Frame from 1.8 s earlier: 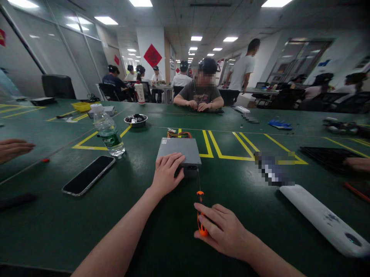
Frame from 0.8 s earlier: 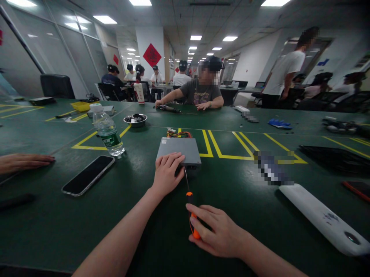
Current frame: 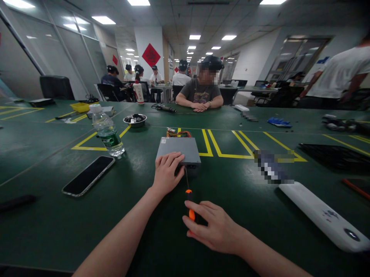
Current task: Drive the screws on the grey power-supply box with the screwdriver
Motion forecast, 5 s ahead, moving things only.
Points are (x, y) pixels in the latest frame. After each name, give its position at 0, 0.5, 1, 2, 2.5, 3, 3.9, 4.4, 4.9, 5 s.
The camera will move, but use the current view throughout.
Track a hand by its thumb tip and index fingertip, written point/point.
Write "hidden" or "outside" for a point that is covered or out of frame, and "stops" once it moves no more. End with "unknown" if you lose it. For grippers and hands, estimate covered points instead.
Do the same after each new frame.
right hand: (192, 231)/(186, 220) (183, 232)/(182, 218) (186, 235)/(180, 216) (186, 235)/(181, 216) (186, 235)/(185, 218) (191, 233)/(187, 215) (186, 238)/(187, 215) (188, 237)/(187, 214) (188, 235)/(184, 215) (189, 233)/(181, 216)

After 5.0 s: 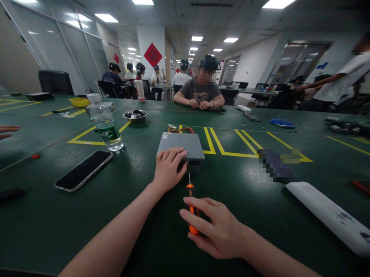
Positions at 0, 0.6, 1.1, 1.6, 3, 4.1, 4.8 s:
orange and black screwdriver: (191, 197) (192, 197) (192, 197) (194, 195) (193, 196) (213, 196) (206, 197)
right hand: (194, 233)/(184, 214) (191, 231)/(188, 215) (194, 235)/(186, 213) (198, 231)/(188, 211) (190, 230)/(191, 211) (216, 222)/(216, 210) (204, 236)/(206, 218)

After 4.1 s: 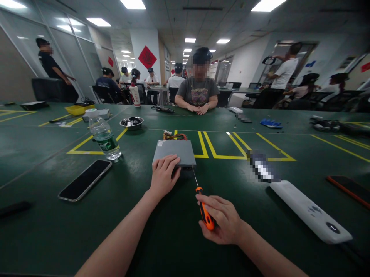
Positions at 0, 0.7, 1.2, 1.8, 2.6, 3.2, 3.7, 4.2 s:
right hand: (203, 222)/(202, 212) (194, 234)/(195, 219) (195, 237)/(199, 216) (193, 237)/(193, 214) (194, 230)/(193, 216) (193, 234)/(193, 216) (195, 233)/(189, 216) (193, 234)/(187, 214)

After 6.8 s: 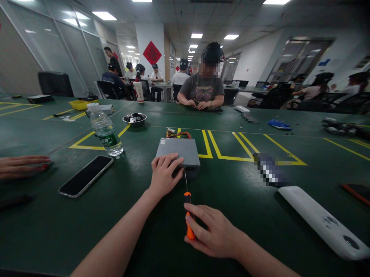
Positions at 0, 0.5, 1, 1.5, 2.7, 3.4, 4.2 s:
right hand: (190, 238)/(186, 222) (188, 239)/(181, 222) (184, 243)/(180, 220) (186, 240)/(182, 224) (184, 238)/(177, 223) (184, 240)/(182, 222) (185, 235)/(184, 226)

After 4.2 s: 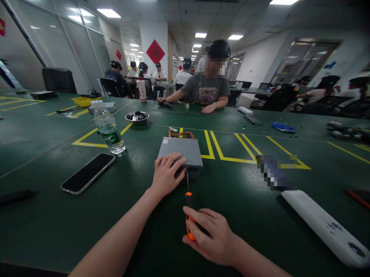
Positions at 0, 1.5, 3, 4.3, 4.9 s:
right hand: (187, 236)/(186, 227) (187, 239)/(186, 224) (184, 243)/(182, 222) (183, 241)/(181, 221) (182, 243)/(183, 223)

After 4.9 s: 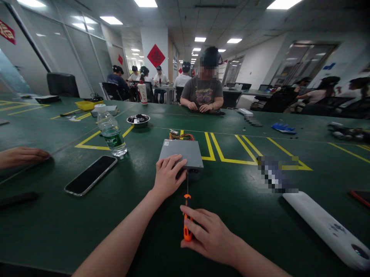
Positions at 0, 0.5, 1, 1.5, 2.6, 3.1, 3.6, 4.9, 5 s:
orange and black screwdriver: (187, 206) (188, 205) (187, 206) (187, 206) (187, 206) (187, 207) (187, 206) (202, 211) (201, 212)
right hand: (184, 245)/(184, 224) (183, 242)/(185, 223) (184, 240)/(184, 223) (184, 239)/(183, 223) (183, 241)/(178, 223) (183, 239)/(179, 221) (183, 239)/(181, 222) (201, 242)/(195, 226) (200, 244)/(194, 228)

